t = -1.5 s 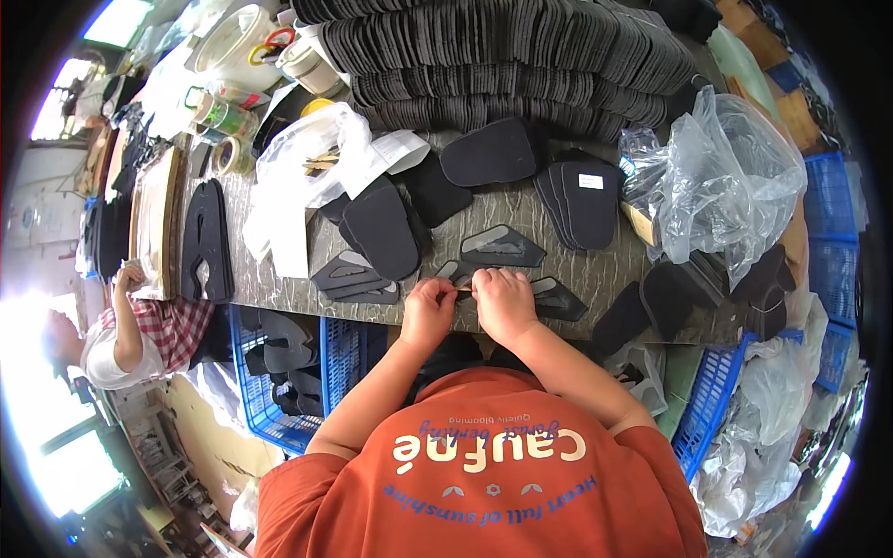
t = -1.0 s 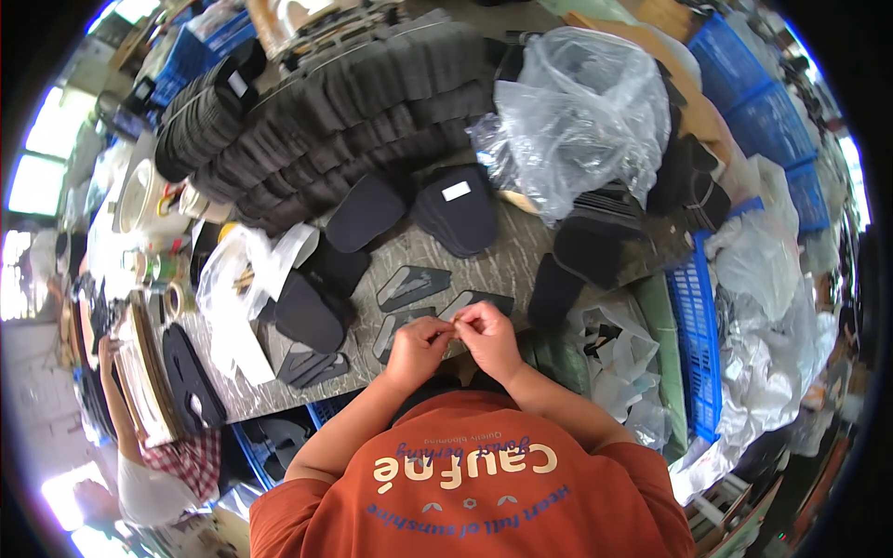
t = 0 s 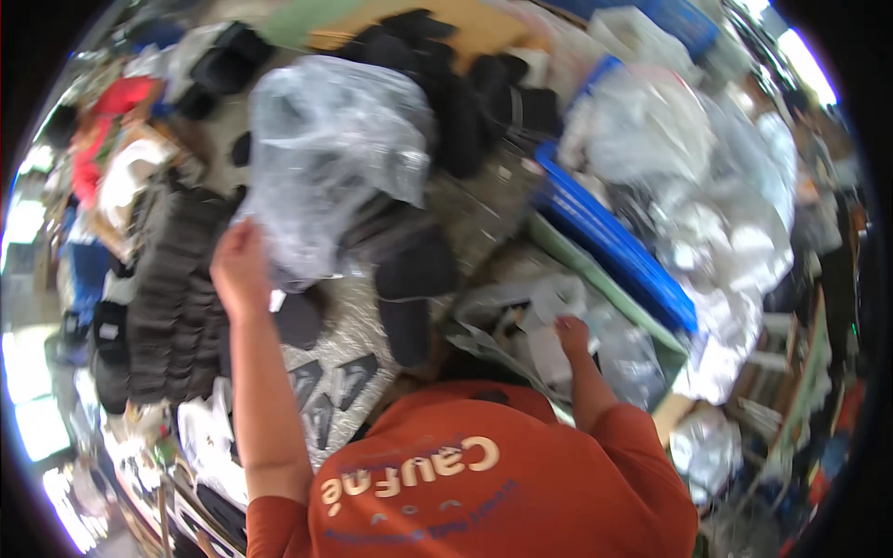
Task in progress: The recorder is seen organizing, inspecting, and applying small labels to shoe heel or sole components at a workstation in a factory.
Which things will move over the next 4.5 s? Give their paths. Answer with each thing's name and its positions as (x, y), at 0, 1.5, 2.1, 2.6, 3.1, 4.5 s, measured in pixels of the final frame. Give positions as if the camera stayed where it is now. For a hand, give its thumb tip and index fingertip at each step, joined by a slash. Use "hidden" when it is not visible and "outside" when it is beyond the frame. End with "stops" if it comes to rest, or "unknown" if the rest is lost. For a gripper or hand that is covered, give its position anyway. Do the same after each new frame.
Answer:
banded bundle of tan-backed black patches: hidden (361, 192) (299, 262) (334, 269) (361, 270) (359, 298)
left hand: (262, 225)/(260, 218) (362, 221)/(350, 208) (309, 285)/(292, 256) (326, 296)/(314, 278) (336, 298)/(340, 300) (353, 322)/(339, 301)
right hand: (561, 328)/(562, 323) (394, 175)/(380, 163) (337, 280)/(328, 205) (364, 293)/(346, 233) (377, 276)/(370, 224) (359, 315)/(366, 284)

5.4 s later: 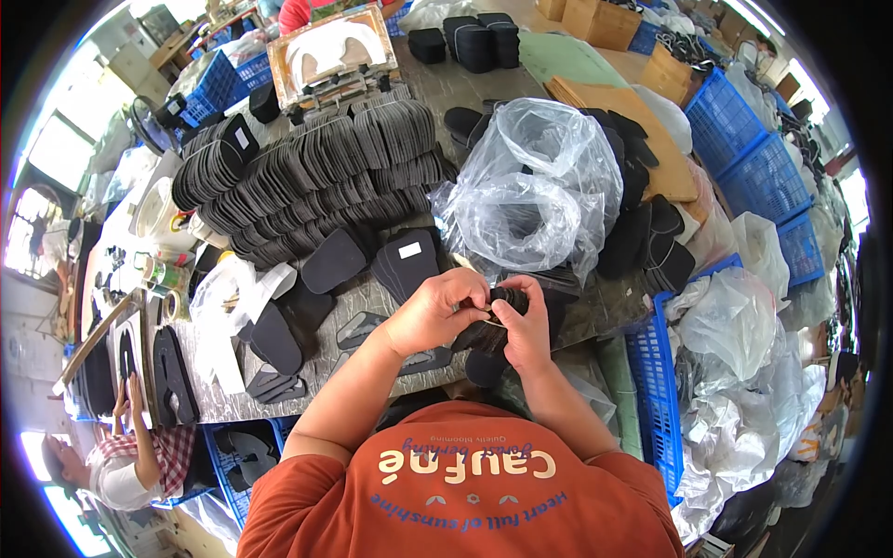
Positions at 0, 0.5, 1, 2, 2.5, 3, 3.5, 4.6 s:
banded bundle of tan-backed black patches: (494, 315) (476, 338) (515, 226) (532, 224) stops
dark adhesive patch: hidden hidden hidden hidden (364, 381) (363, 389) (384, 391) (408, 362)
left hand: (481, 318)/(478, 308) (469, 302)/(461, 297) (387, 257)/(380, 255) (359, 366)/(390, 362) (375, 381)/(380, 370) (370, 389)/(377, 377) (394, 392)/(402, 379) (395, 366)/(394, 370)
right hand: (491, 305)/(508, 284) (480, 316)/(484, 304) (540, 217)/(541, 212) (399, 373)/(406, 375) (381, 382)/(380, 384) (376, 392)/(378, 399) (397, 392)/(397, 399) (469, 395)/(466, 373)

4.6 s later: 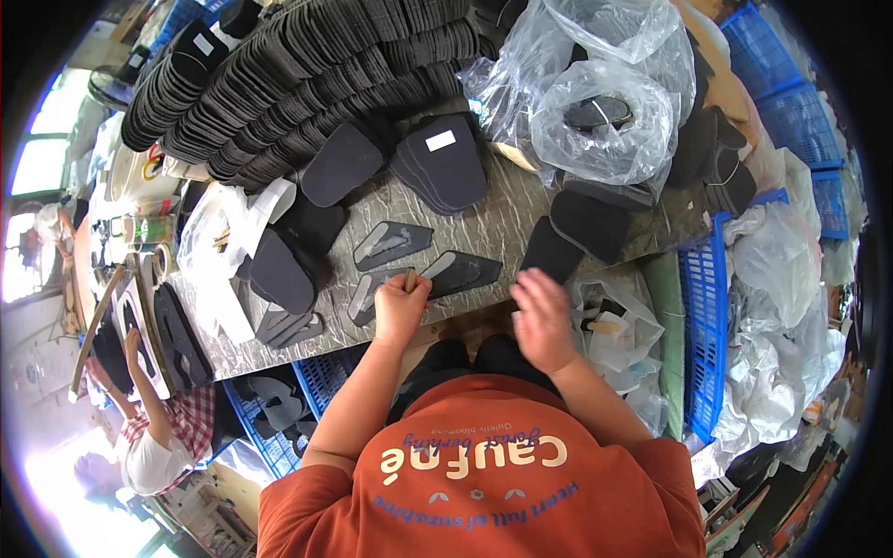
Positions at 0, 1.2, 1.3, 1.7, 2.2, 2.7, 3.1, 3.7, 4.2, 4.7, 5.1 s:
dark adhesive patch: hidden hidden hidden hidden hidden (408, 337) (392, 323) (374, 298) stops
left hand: (427, 283)/(426, 289) (436, 327)/(429, 289) (434, 324)/(431, 288) (427, 333)/(413, 293) (420, 339)/(403, 297) (395, 317)/(408, 304) (379, 330)/(376, 331) (370, 304)/(372, 309) (383, 335)/(375, 298) (381, 342)/(369, 307) (378, 340)/(367, 306)
right hand: (518, 316)/(515, 290) (458, 319)/(452, 274) (467, 318)/(465, 269) (454, 340)/(457, 328) (421, 336)/(421, 335) (427, 313)/(420, 315) (460, 282)/(465, 280) (426, 313)/(399, 291) (430, 312)/(410, 289) (422, 301)/(401, 280) (425, 303)/(405, 287)

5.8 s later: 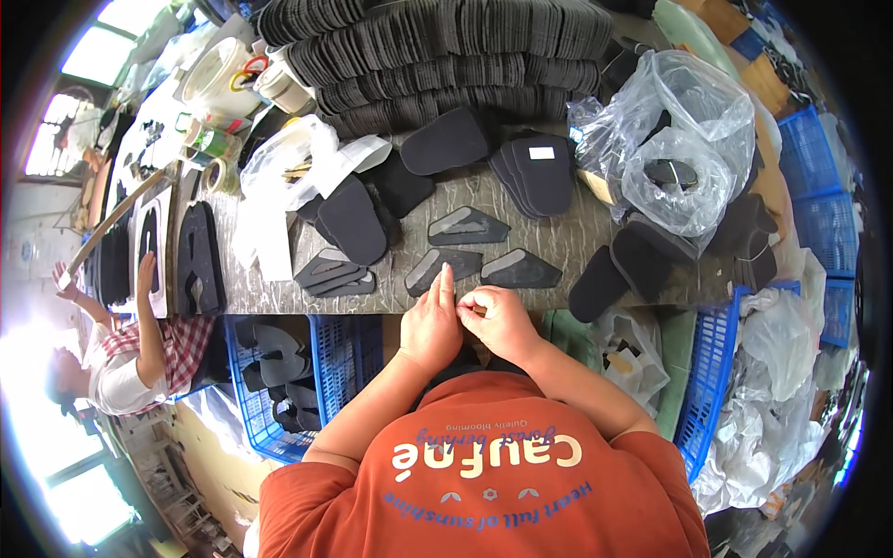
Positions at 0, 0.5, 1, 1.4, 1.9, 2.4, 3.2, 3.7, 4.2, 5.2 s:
black angular shoe panel with grey trim: (441, 268) (441, 268) (441, 268) (441, 268) (441, 268) (441, 268) (444, 243) (493, 248) stops
small clear plastic bag: (675, 184) (675, 184) (675, 184) (675, 184) (675, 184) (675, 184) (675, 184) (675, 184) (682, 165) (654, 189)
dark adhesive patch: (455, 268) (455, 268) (455, 268) (455, 268) hidden hidden (449, 247) (501, 251) hidden hidden
dark adhesive patch: hidden (474, 322) (463, 235) (464, 237) (468, 236) (469, 238) (482, 236) (462, 236) hidden hidden
left hand: (453, 313)/(440, 268) (472, 326)/(473, 279) (439, 233)/(436, 237) (441, 231)/(437, 236) (451, 256)/(453, 224) (440, 268)/(446, 237) (437, 271)/(415, 239) (434, 258)/(434, 251) (622, 205)/(620, 135) (678, 134)/(680, 127)
right hand: (461, 311)/(463, 310) (474, 305)/(473, 311) (652, 346)/(655, 342) (568, 304)/(572, 286) (465, 277)/(468, 235) (479, 270)/(483, 238) (526, 297)/(529, 258) (526, 246)/(536, 219) (729, 162)/(729, 146) (631, 208)/(658, 183)

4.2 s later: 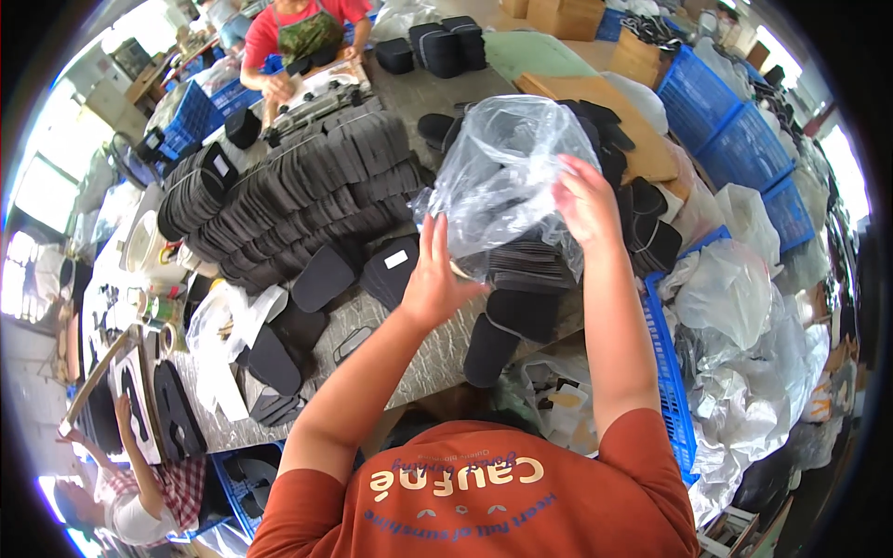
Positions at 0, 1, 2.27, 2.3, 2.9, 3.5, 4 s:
small bundle of dark patches: hidden hidden hidden hidden (516, 233) (495, 268) (515, 273)
small clear plastic bag: (513, 206) (498, 240) (507, 244) stops
clear plastic bag with rolled rim: (516, 135) (511, 147) (545, 194) (546, 193) (540, 170) stops
left hand: (474, 272)/(438, 216) (516, 173)/(517, 165) (537, 197)/(535, 195) (535, 196)/(533, 194) (499, 275)/(497, 248) (489, 287)/(478, 270) (496, 292)/(494, 275)
right hand: (559, 175)/(558, 157) (486, 269)/(506, 232) (563, 261)/(585, 253) (565, 260)/(592, 250) (505, 256)/(527, 211) (494, 295)/(503, 251) (512, 297)/(525, 255)

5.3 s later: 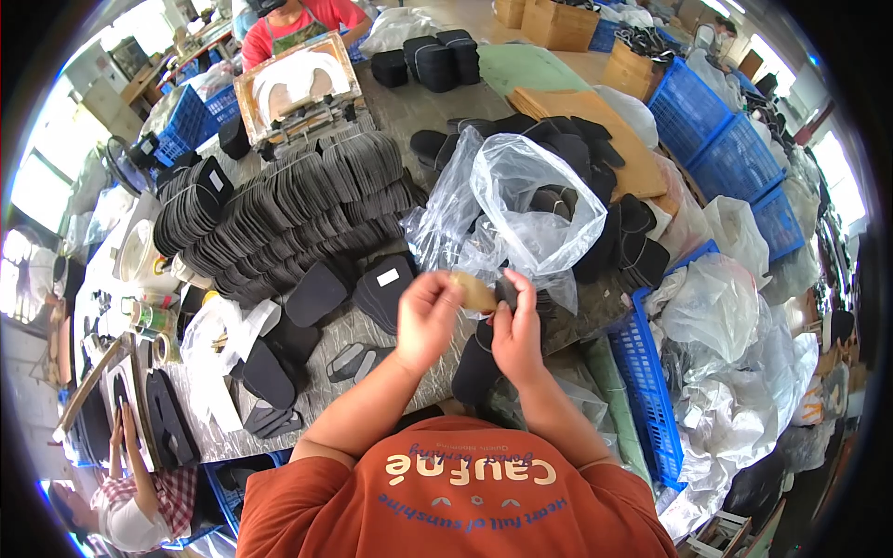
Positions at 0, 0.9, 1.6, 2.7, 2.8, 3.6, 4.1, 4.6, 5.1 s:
dark adhesive patch with tan backing: (473, 292) (385, 339) (351, 418) (260, 442) (261, 439) (326, 424) (342, 415) stops
black angular shoe panel with grey strips: hidden (288, 420) (288, 420) (288, 420) (283, 421) (351, 409) (356, 407) stops
left hand: (454, 289)/(456, 289) (372, 349)/(364, 313) (354, 428)/(329, 397) (253, 453)/(251, 451) (252, 454)/(251, 451) (308, 435)/(308, 436) (320, 420)/(321, 420) (330, 419)/(330, 420) (333, 420)/(328, 416)
right hand: (504, 305)/(513, 272) (395, 344)/(398, 336) (354, 420)/(355, 423) (288, 422)/(284, 418) (289, 425)/(274, 406) (365, 425)/(353, 397) (376, 425)/(370, 404) (371, 424)/(363, 409) (374, 432)/(356, 415)

